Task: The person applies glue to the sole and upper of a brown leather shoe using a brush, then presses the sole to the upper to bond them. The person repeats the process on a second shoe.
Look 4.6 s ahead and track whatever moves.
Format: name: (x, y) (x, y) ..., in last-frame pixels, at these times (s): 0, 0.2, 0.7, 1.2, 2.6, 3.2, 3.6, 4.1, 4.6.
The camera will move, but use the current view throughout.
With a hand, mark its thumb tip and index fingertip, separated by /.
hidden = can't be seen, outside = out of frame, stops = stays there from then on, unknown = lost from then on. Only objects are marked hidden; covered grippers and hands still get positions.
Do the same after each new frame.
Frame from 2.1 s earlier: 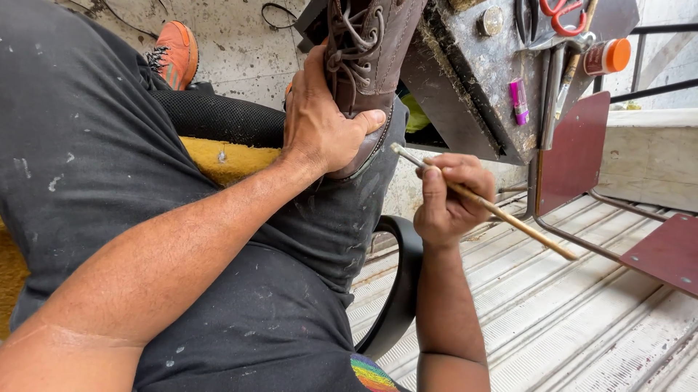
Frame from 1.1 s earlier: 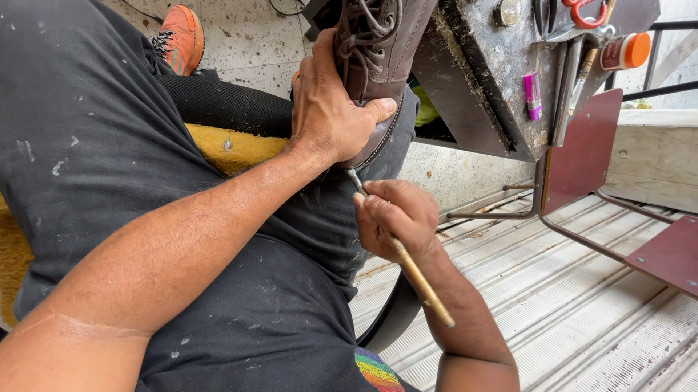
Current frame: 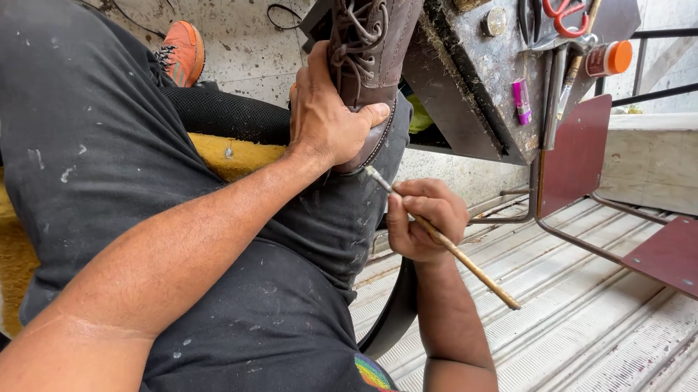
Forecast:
wooden-handled glue brush: (442, 237) (424, 241) (386, 249) (450, 199) (456, 212) (410, 248) (358, 254) (442, 242) (418, 244)
right hand: (393, 195)/(410, 208) (375, 200)/(393, 212) (347, 198)/(357, 212) (402, 159)/(414, 168) (402, 180)/(411, 192) (366, 206)/(372, 216) (338, 214)/(334, 212) (394, 198)/(409, 211) (372, 201)/(378, 211)

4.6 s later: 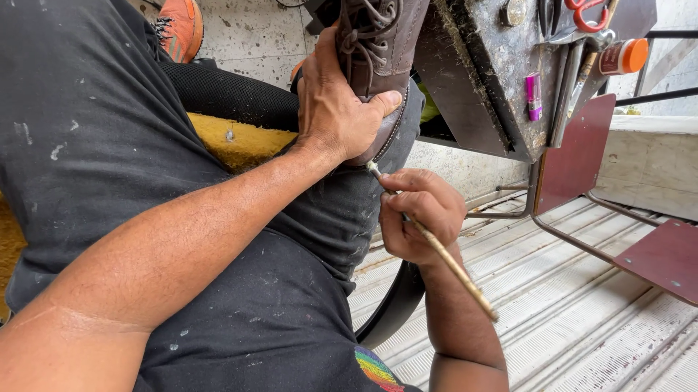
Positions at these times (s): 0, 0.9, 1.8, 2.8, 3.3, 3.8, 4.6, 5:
brown leather boot: (378, 48) (373, 45) (377, 44) (364, 34) (290, 29) (262, 184) (306, 186) (311, 180)
wooden-handled glue brush: (432, 241) (374, 259) (428, 240) (309, 244) (397, 150) (393, 164) (403, 177) (411, 164)
left hand: (396, 97)/(339, 28) (395, 92)/(331, 31) (395, 96)/(335, 28) (394, 80)/(327, 41) (360, 80)/(316, 72) (354, 303)/(356, 254) (381, 168)/(377, 127) (392, 169)/(397, 132)
right hand: (386, 194)/(392, 205) (358, 208)/(356, 216) (405, 185)/(402, 202) (331, 233)/(337, 235) (328, 179)/(375, 146) (371, 195)/(367, 159) (381, 170)/(393, 135) (371, 170)/(390, 126)

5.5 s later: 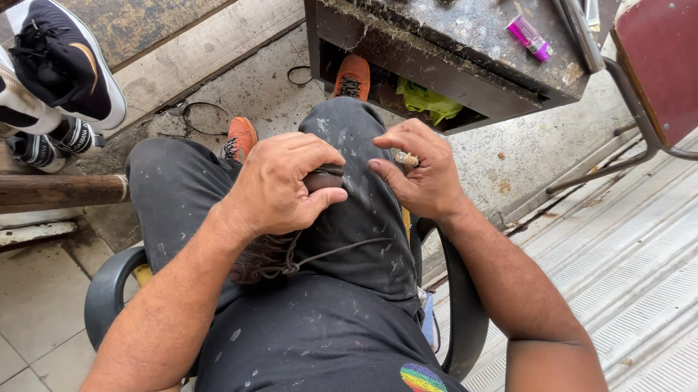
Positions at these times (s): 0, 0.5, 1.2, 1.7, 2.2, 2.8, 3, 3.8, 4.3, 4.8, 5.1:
brown leather boot: (281, 226) (276, 232) (275, 226) (287, 224) (283, 238) (279, 238) (280, 233) (285, 239) (286, 242) (270, 239) (298, 211)
wooden-handled glue brush: (407, 159) (371, 183) (469, 206) (445, 256) (341, 322) (429, 278) (480, 252) (384, 209) (384, 210) (408, 199) (410, 215)
left hand: (350, 190)/(343, 167) (347, 202)/(338, 162) (319, 214)/(299, 163) (347, 205)/(321, 159) (314, 226)/(289, 158) (302, 242)/(273, 167) (307, 236)/(281, 171) (331, 204)/(316, 184) (334, 202)/(316, 185) (362, 205)/(354, 178) (322, 175)/(316, 125)
right hand: (369, 159)/(374, 141) (343, 174)/(349, 158) (399, 216)/(394, 239) (375, 245)/(392, 253) (316, 285)/(353, 276) (261, 346)/(303, 335) (432, 259)/(384, 205) (344, 213)/(357, 183) (344, 215)/(357, 186) (362, 205)/(387, 164) (362, 207)/(385, 175)

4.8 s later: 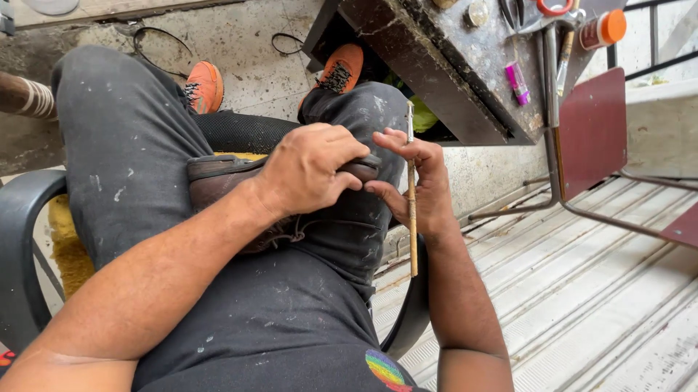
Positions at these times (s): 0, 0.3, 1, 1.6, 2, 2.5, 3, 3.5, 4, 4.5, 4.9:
brown leather boot: (262, 198) (313, 174) (318, 183) (281, 188) (265, 190) (274, 188) (293, 193) (326, 219) (323, 221) (296, 225) (286, 229)
wooden-handled glue brush: (412, 189) (425, 202) (464, 209) (440, 224) (402, 212) (413, 185) (443, 188) (462, 178) (462, 181) (446, 186) (396, 200)
left hand: (364, 185)/(367, 157) (349, 144)/(355, 94) (379, 167)/(380, 126) (377, 194)/(379, 128) (365, 196)/(367, 109) (339, 188)/(293, 75) (353, 194)/(317, 100) (356, 196)/(338, 158) (372, 176)/(358, 154) (334, 221)/(347, 145) (329, 219)/(316, 136)
right hand: (365, 185)/(403, 152) (379, 185)/(413, 160) (424, 184)/(476, 166) (389, 218)/(442, 192) (363, 209)/(393, 184) (367, 169)/(409, 148) (386, 173)/(432, 153) (415, 173)/(451, 146) (414, 176)/(448, 151) (395, 174)/(440, 155) (367, 178)/(379, 170)

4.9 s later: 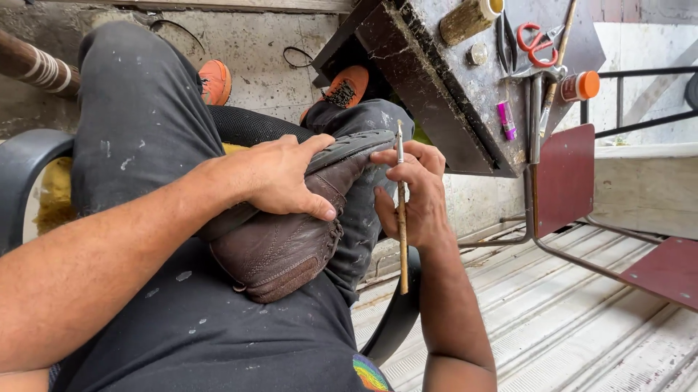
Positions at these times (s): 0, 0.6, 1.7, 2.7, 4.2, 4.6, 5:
brown leather boot: (292, 223) (288, 225) (299, 209) (299, 179) (298, 180) (295, 176) (286, 174)
wooden-handled glue brush: (401, 207) (358, 220) (436, 194) (403, 201) (432, 181) (404, 184) (385, 185)
left hand: (337, 217)/(331, 141) (335, 232)/(328, 140) (363, 174)/(338, 132) (353, 161)/(318, 46) (359, 127)/(325, 79) (355, 118)/(318, 77) (322, 181)/(278, 86)
right hand: (376, 184)/(390, 177) (342, 198)/(331, 193) (400, 163)/(435, 154) (378, 188)/(391, 163) (395, 147)/(428, 140) (362, 165)/(395, 145) (345, 171)/(379, 152)

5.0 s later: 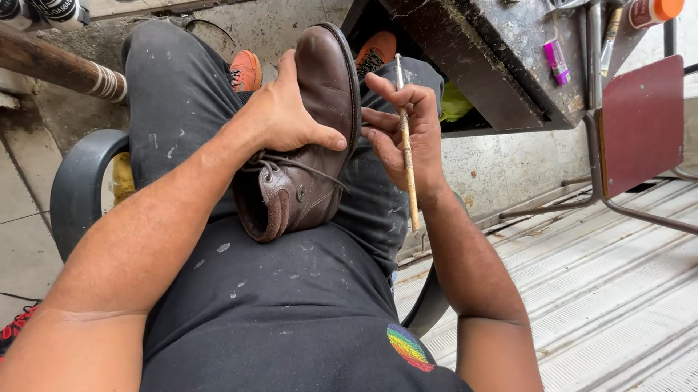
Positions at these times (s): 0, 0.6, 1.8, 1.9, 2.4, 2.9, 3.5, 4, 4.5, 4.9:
brown leather boot: (305, 142) (307, 140) (334, 157) (345, 168) (326, 194) (322, 197) (317, 198) (313, 199) (312, 196) (316, 191)
wooden-handled glue brush: (407, 143) (398, 136) (487, 138) (494, 140) (474, 177) (458, 189) (441, 186) (444, 171) (427, 153) (430, 142)
left hand: (342, 146)/(291, 54) (345, 139)/(294, 64) (367, 156)/(347, 112) (380, 165)/(350, 114) (378, 166)/(372, 106) (351, 176)/(340, 117) (371, 169)/(358, 110) (372, 162)/(358, 118) (374, 144)/(360, 104) (345, 141)/(337, 120)
right hand: (364, 133)/(396, 107) (365, 126)/(391, 98) (427, 133)/(476, 83) (423, 132)/(486, 78) (398, 169)/(468, 131) (385, 180)/(448, 150) (368, 171)/(436, 144) (381, 154)/(439, 131) (366, 139)/(422, 103) (362, 134)/(412, 98)

